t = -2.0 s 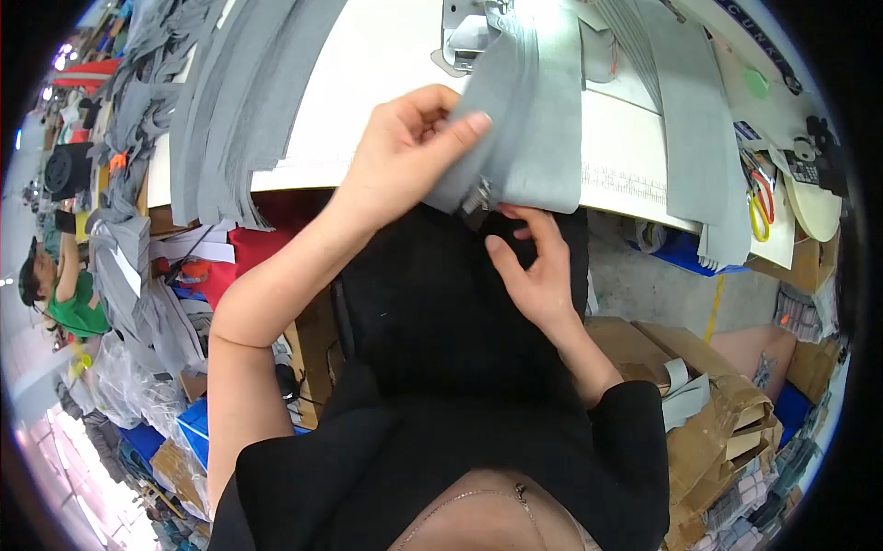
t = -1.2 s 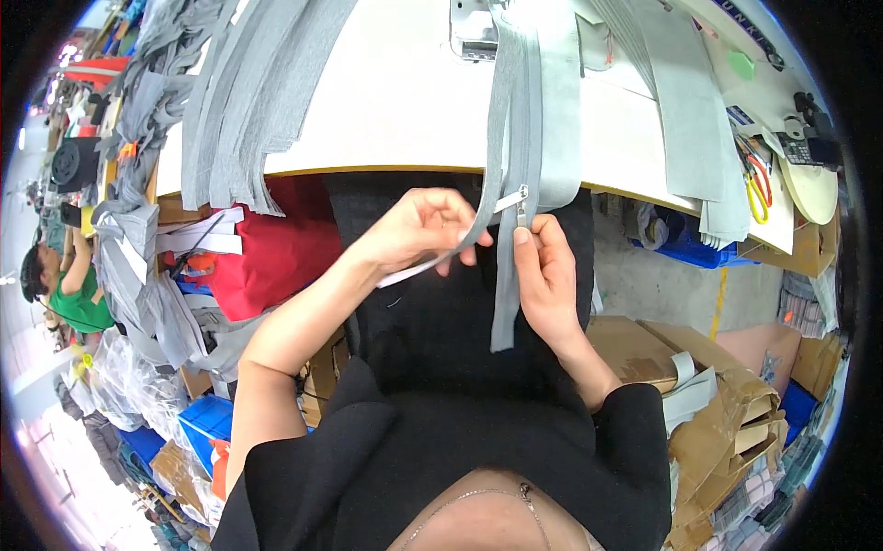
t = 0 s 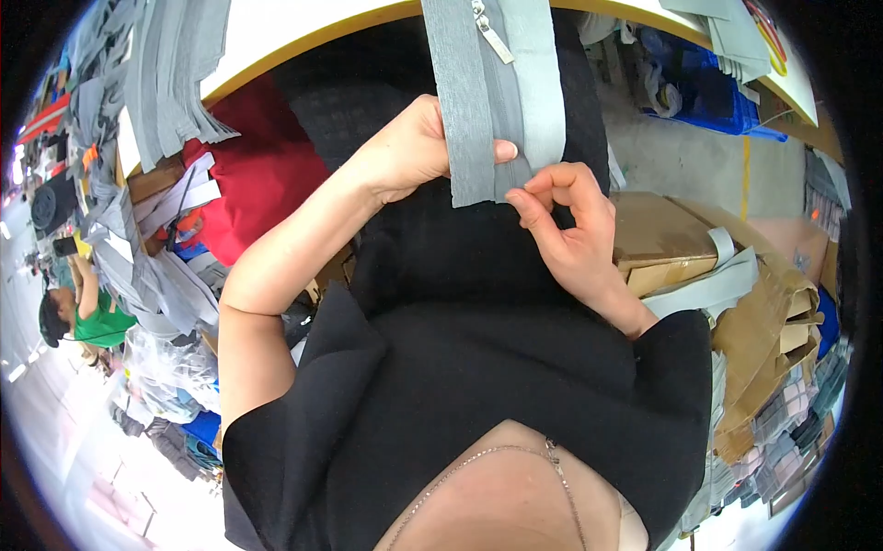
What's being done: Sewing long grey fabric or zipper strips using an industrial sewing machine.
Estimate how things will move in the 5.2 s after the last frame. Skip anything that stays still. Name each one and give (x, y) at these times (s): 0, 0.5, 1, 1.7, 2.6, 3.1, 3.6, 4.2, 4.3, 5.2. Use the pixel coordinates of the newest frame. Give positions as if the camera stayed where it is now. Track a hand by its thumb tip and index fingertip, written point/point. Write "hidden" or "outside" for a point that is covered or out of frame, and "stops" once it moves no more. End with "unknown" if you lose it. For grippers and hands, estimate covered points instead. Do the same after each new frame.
grey zipper panel with attached fabric strips: (494, 48) (495, 46) (478, 6) outside outside outside outside outside outside outside
left hand: (513, 148)/(512, 136) (515, 147)/(513, 134) (438, 17)/outside outside outside outside outside outside outside outside
right hand: (510, 201)/(530, 190) (528, 197)/(512, 180) (521, 205)/(508, 187) (511, 199)/(494, 186) (479, 122)/(462, 98) (463, 82)/(452, 60) (448, 31)/(443, 6) (443, 19)/outside (441, 19)/outside unknown

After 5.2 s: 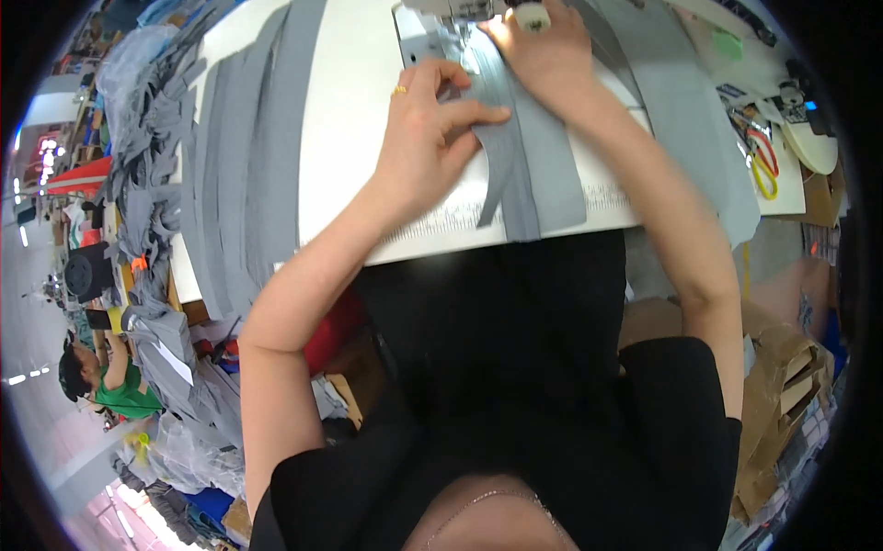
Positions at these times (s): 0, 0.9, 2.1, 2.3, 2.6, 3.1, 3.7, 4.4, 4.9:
grey zipper panel with attached fabric strips: (521, 131) (502, 120) (503, 118) (500, 109) (495, 97) (489, 82) (488, 72) (478, 62) (479, 53)
left hand: (447, 131)/(501, 117) (476, 108)/(464, 102) (445, 119)/(459, 98) (444, 117)/(456, 91) (441, 116)/(459, 87) (437, 115)/(468, 85) (455, 115)/(465, 97) (460, 106)/(459, 96) (460, 105)/(453, 93)
right hand: (504, 29)/(512, 4) (531, 233)/(524, 215) (522, 247)/(527, 226) (517, 236)/(523, 213) (504, 207)/(511, 182) (501, 183)/(510, 156) (519, 130)/(511, 117) (532, 107)/(509, 95) (529, 105)/(505, 91)

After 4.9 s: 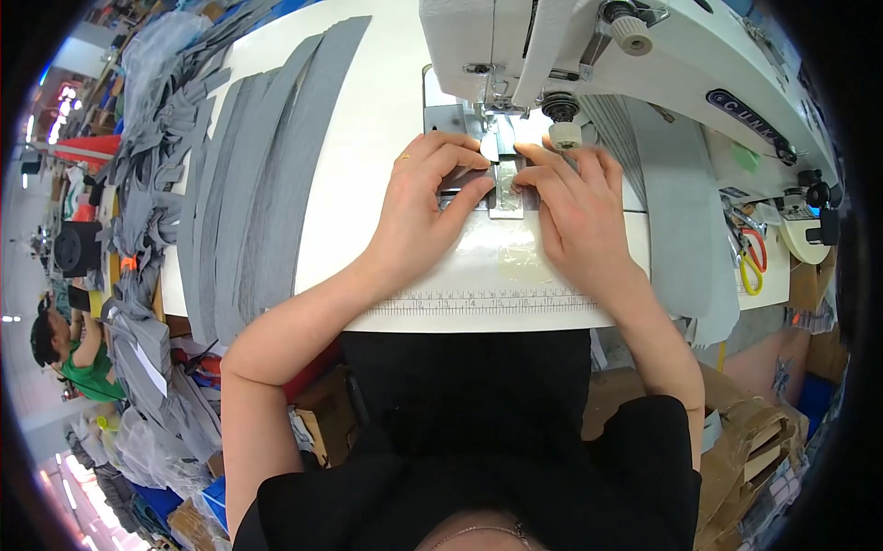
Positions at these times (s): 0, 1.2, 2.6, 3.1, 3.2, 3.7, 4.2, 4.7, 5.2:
grey zipper panel with attached fabric strips: (513, 135) (463, 8) hidden hidden hidden hidden hidden hidden hidden
wide light grey fabric panel: (679, 214) (673, 175) (520, 300) (592, 266) (582, 266) (538, 278) (547, 259) (497, 238) (482, 273)
wide light grey fabric panel: hidden hidden hidden (636, 137) (642, 138) (650, 218) (675, 205) (655, 210) (655, 210)
left hand: (484, 186)/(479, 171) (435, 70)/(457, 39) (548, 199)/(559, 197) (571, 240)/(566, 211) (581, 232)/(576, 211) (536, 225)/(537, 227) (543, 214)/(543, 197) (343, 120)/(336, 120) (209, 139)/(224, 135)
right hand: (549, 196)/(530, 180) (654, 222)/(657, 188) (601, 289)/(596, 275) (630, 176)/(622, 174) (612, 173)/(607, 170) (633, 105)/(634, 83) (672, 127)/(671, 97) (522, 274)/(524, 224) (519, 283)/(514, 245)

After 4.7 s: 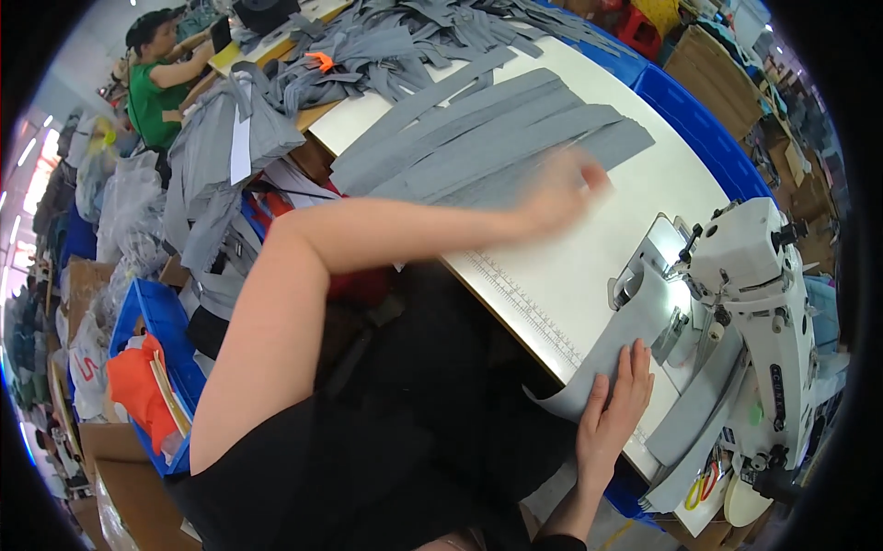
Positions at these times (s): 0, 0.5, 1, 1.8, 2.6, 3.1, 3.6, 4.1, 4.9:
wide light grey fabric panel: (614, 344) (616, 362) (596, 392) (627, 435) (623, 460) (664, 466) (668, 534) (689, 527) (648, 398)
grey zipper with metal pulls: hidden (465, 185) (542, 235) (548, 247) (590, 393) (590, 435) (629, 439) (628, 429) (604, 373)
left hand: (600, 187)/(592, 180) (540, 95)/(546, 105) (557, 370)/(544, 376) (598, 306)/(608, 296) (604, 294)/(604, 290) (624, 354)/(644, 311) (652, 384)/(657, 368) (654, 367)/(662, 349) (625, 310)/(641, 280)
right hand: (605, 377)/(629, 350) (616, 381)/(629, 358) (587, 338)/(584, 349) (635, 333)/(601, 337) (628, 345)/(614, 333) (576, 434)/(590, 426) (641, 401)/(644, 420) (686, 384)/(699, 381) (647, 326)/(649, 334)

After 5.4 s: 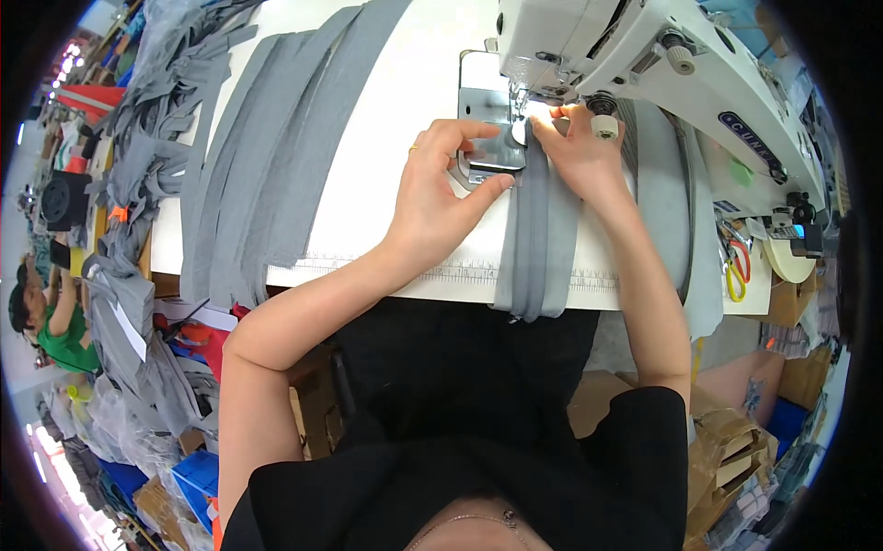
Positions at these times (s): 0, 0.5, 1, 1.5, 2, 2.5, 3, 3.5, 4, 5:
wide light grey fabric panel: (561, 241) (561, 245) (570, 216) (570, 216) (570, 216) (570, 216) (570, 216) (570, 216) (570, 216) (572, 155)
grey zipper with metal pulls: (530, 241) (530, 240) (553, 183) (553, 183) (553, 183) (553, 183) (553, 183) (553, 183) (553, 183) (543, 148)
narrow grey fabric strip: hidden hidden (340, 114) (351, 118) (353, 147) (455, 239) (513, 251) (516, 274) (519, 275) (502, 261)
left hand: (502, 184)/(493, 136) (503, 185)/(496, 144) (345, 126)/(324, 114) (350, 129)/(333, 119) (357, 135)/(339, 132) (430, 104)/(430, 99) (524, 178)/(519, 181) (531, 195)/(529, 203) (533, 204)/(536, 199) (492, 175)/(511, 151)
right hand: (534, 122)/(553, 129) (525, 124)/(565, 111) (558, 157)/(582, 123) (458, 239)/(468, 200) (408, 247)/(415, 209) (483, 349)/(498, 326) (523, 243)/(538, 221) (528, 221)/(541, 212) (526, 218)/(519, 217) (514, 181)/(535, 175)

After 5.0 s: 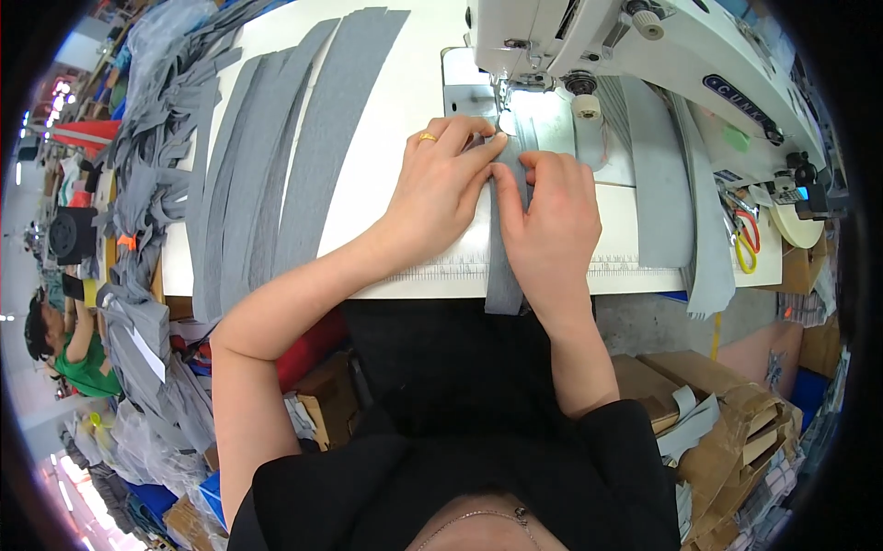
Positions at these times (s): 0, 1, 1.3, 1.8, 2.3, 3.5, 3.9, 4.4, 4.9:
wide light grey fabric panel: (555, 141) (563, 262) (565, 261) (565, 265) (565, 268) (562, 269) (561, 272) (559, 268) (557, 222)
grey zipper with metal pulls: (526, 138) (541, 245) (544, 243) (546, 241) (546, 240) (544, 241) (545, 242) (540, 258) (540, 248)
narrow grey fabric strip: (502, 255) (511, 234) (506, 230) (498, 227) (500, 229) (496, 227) (497, 228) (496, 236) (493, 227)
left hand: (484, 170)/(500, 144) (465, 151)/(488, 130) (485, 125)/(487, 114) (485, 109)/(470, 110) (480, 111)/(467, 92) (504, 182)/(485, 129) (505, 179)/(482, 127) (502, 177)/(487, 123) (496, 216)/(459, 191)
right hand: (506, 173)/(527, 165) (522, 173)/(516, 142) (517, 173)/(513, 144) (513, 175)/(510, 144) (515, 173)/(513, 145) (514, 170)/(522, 152) (518, 170)/(523, 150) (518, 164)/(523, 149) (529, 299)/(539, 296)

